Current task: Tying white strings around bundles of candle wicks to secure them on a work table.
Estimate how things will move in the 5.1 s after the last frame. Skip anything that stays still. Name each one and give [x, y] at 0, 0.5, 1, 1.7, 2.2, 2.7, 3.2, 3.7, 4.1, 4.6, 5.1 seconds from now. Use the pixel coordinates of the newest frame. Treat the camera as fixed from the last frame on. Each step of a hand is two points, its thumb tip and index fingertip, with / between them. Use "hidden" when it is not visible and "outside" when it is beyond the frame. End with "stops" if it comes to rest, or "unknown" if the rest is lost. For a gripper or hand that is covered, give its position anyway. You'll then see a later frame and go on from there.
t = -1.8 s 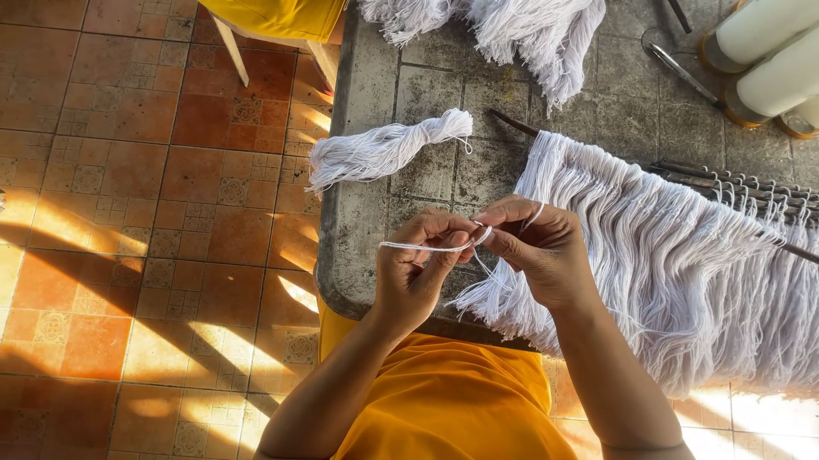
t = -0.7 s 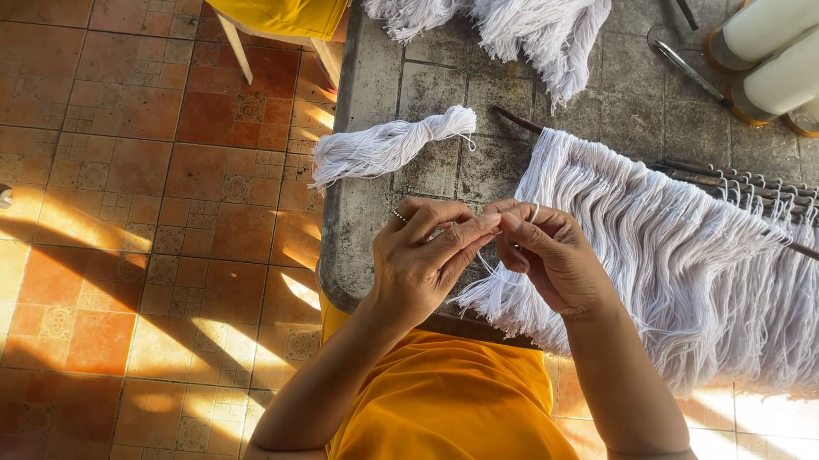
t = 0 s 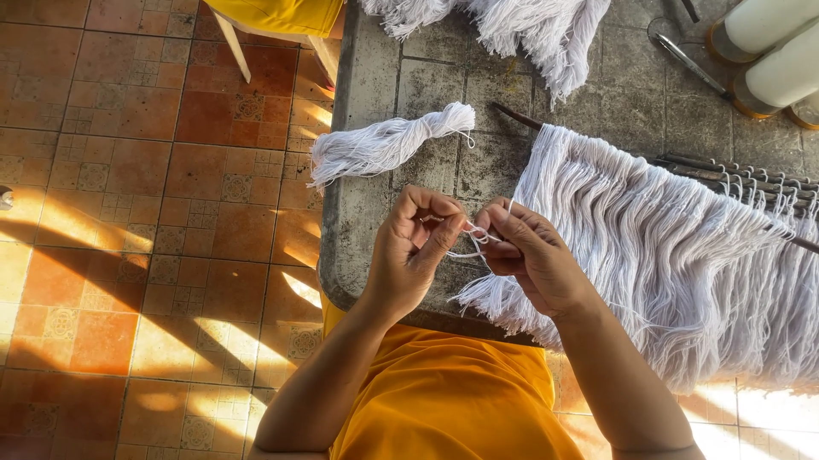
white cotton string: [476, 234] [467, 233] [472, 241] [508, 225] [512, 214] [521, 205] [488, 244] [466, 246] hidden hidden hidden
white cotton string: hidden hidden hidden hidden hidden hidden [463, 142] [449, 190] [488, 298] [477, 198] [430, 218]
left hand: [457, 223]/[452, 220] [440, 217]/[431, 209] [463, 246]/[466, 230] [498, 232]/[493, 204] [473, 252]/[462, 250] [505, 246]/[504, 239] [419, 139]/[418, 128] [417, 142]/[424, 135] [458, 173]/[485, 163] [396, 207]/[407, 199] [407, 230]/[404, 223]
right hand: [495, 208]/[479, 230] [492, 228]/[481, 231] [472, 253]/[462, 236] [551, 209]/[483, 196] [580, 178]/[537, 154] [565, 170]/[520, 141] [477, 150]/[482, 156] [499, 239]/[497, 245] [505, 256]/[516, 267] [608, 170]/[617, 176] [435, 228]/[437, 211]

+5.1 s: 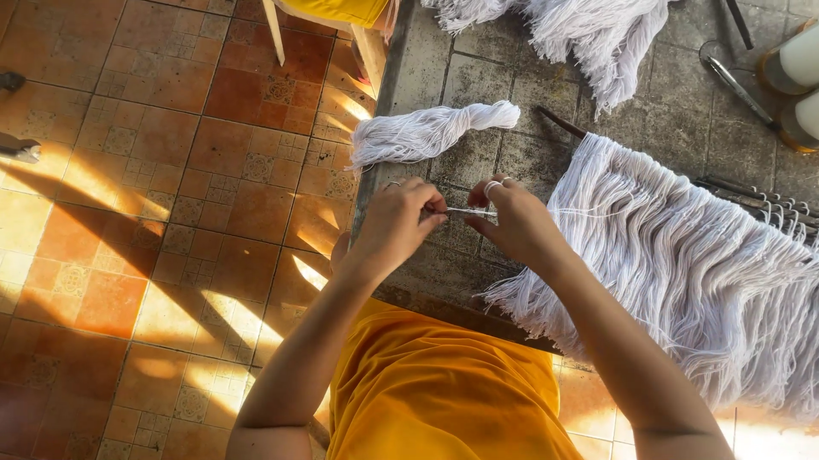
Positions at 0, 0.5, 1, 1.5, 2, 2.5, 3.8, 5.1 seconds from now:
white cotton string: [466, 212] [459, 208] [452, 202] [474, 202] [458, 195] [445, 197] [556, 227] [515, 249]
left hand: [441, 222]/[439, 214] [441, 201]/[432, 204] [398, 189]/[393, 190] [440, 201]/[431, 199] [397, 178]/[390, 184] [367, 190]/[360, 194] [516, 218]/[529, 229] [513, 238]/[520, 226]
right hand: [470, 222]/[472, 207] [469, 216]/[473, 212] [506, 207]/[513, 206] [507, 208]/[514, 206] [508, 209]/[514, 206] [508, 208]/[514, 208] [559, 178]/[570, 172] [531, 236]/[534, 229]

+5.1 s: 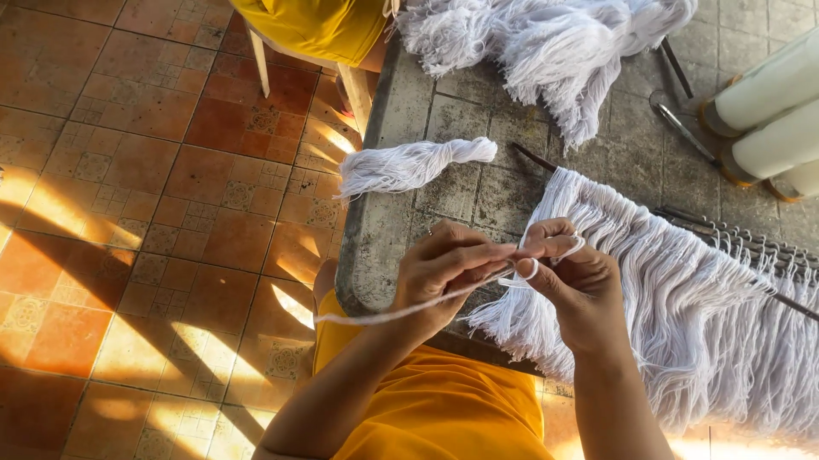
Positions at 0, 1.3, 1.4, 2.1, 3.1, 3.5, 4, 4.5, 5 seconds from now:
white cotton string: [502, 272] [538, 245] [539, 246] [508, 244] [532, 256] [536, 247] [548, 229] [510, 224] [509, 224]
left hand: [500, 262]/[507, 251] [536, 241]/[535, 242] [537, 243]/[535, 245] [495, 237]/[497, 248] [508, 247]/[513, 238] [503, 257]/[494, 248] [466, 250]/[452, 266] [450, 162]/[456, 157] [451, 165]/[458, 161]
right hand: [516, 260]/[518, 254] [549, 240]/[535, 249] [552, 237]/[534, 249] [522, 252]/[518, 253] [590, 245]/[514, 205] [591, 233]/[538, 194] [635, 189]/[610, 182] [483, 145]/[490, 149] [482, 151]/[490, 153]

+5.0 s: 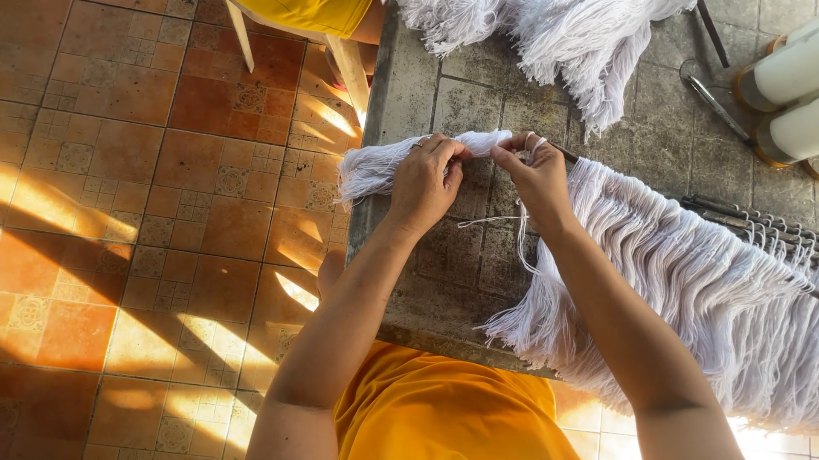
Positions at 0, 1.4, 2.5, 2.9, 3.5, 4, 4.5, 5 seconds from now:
white cotton string: hidden [530, 247] [438, 251] [442, 267] [466, 276] [469, 275] [523, 225] [505, 259]
left hand: [457, 164]/[464, 161] [384, 240]/[383, 234] [394, 256]/[387, 256] [424, 271]/[413, 269] [465, 275]/[458, 275] [457, 261]/[459, 264] [442, 258]/[454, 260] [486, 263]/[494, 259]
right hand: [490, 149]/[499, 149] [622, 234]/[635, 218] [466, 254]/[474, 248] [434, 274]/[433, 260] [473, 275]/[469, 268] [478, 273]/[476, 270] [634, 185]/[654, 210] [520, 259]/[519, 240]

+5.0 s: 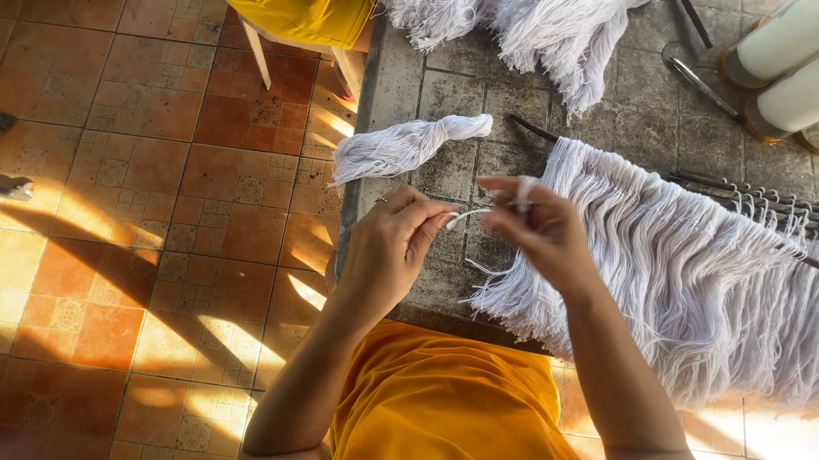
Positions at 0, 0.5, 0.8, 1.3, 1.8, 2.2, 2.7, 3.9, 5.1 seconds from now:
white cotton string: [468, 213] [464, 238] [482, 244] [472, 239] [498, 219] [506, 208] [498, 212] [480, 220] [471, 226]
left hand: [447, 213]/[455, 211] [478, 257]/[480, 255] [476, 232]/[481, 222] [477, 217]/[476, 189] [504, 236]/[482, 221] [485, 227]/[494, 246] [494, 223]/[483, 220] [462, 217]/[469, 220] [449, 212]/[438, 206]
right hand: [486, 217]/[485, 199] [449, 229]/[452, 227] [497, 232]/[502, 228] [483, 231]/[490, 220] [488, 201]/[495, 202] [518, 195]/[514, 199] [492, 209]/[501, 199] [493, 222]/[504, 204] [489, 226]/[485, 224]

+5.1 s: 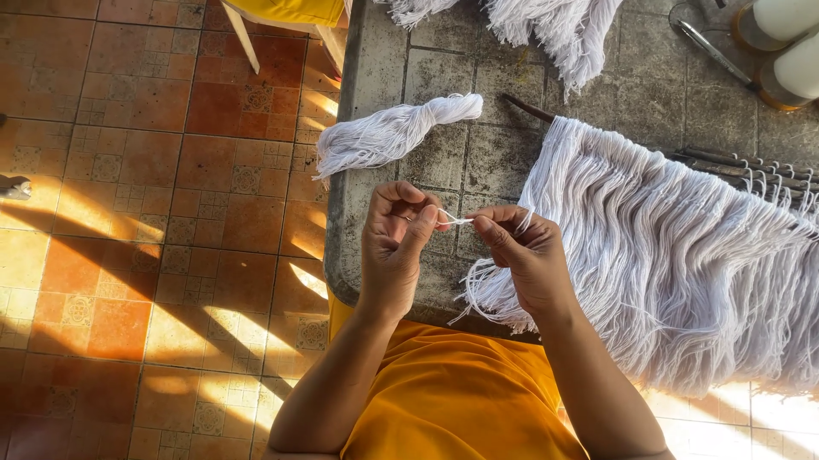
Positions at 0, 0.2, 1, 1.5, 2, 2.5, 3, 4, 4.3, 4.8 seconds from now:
white cotton string: [458, 221] [461, 227] [452, 235] [462, 241] [469, 236] [468, 225] [484, 213] [463, 231] [474, 212] [486, 219]
left hand: [432, 209]/[420, 202] [445, 215]/[432, 204] [432, 229]/[431, 205] [437, 228]/[429, 210] [461, 230]/[452, 218] [462, 219]/[452, 214] [467, 221]/[458, 223] [450, 219]/[451, 211] [468, 219]/[466, 217] [470, 229]/[480, 253]
right hand: [478, 219]/[475, 217] [478, 223]/[464, 220] [456, 246]/[457, 239] [471, 236]/[470, 219] [460, 233]/[476, 239] [464, 239]/[463, 233] [501, 199]/[487, 205] [467, 238]/[476, 196] [493, 221]/[502, 199] [506, 203]/[491, 225]

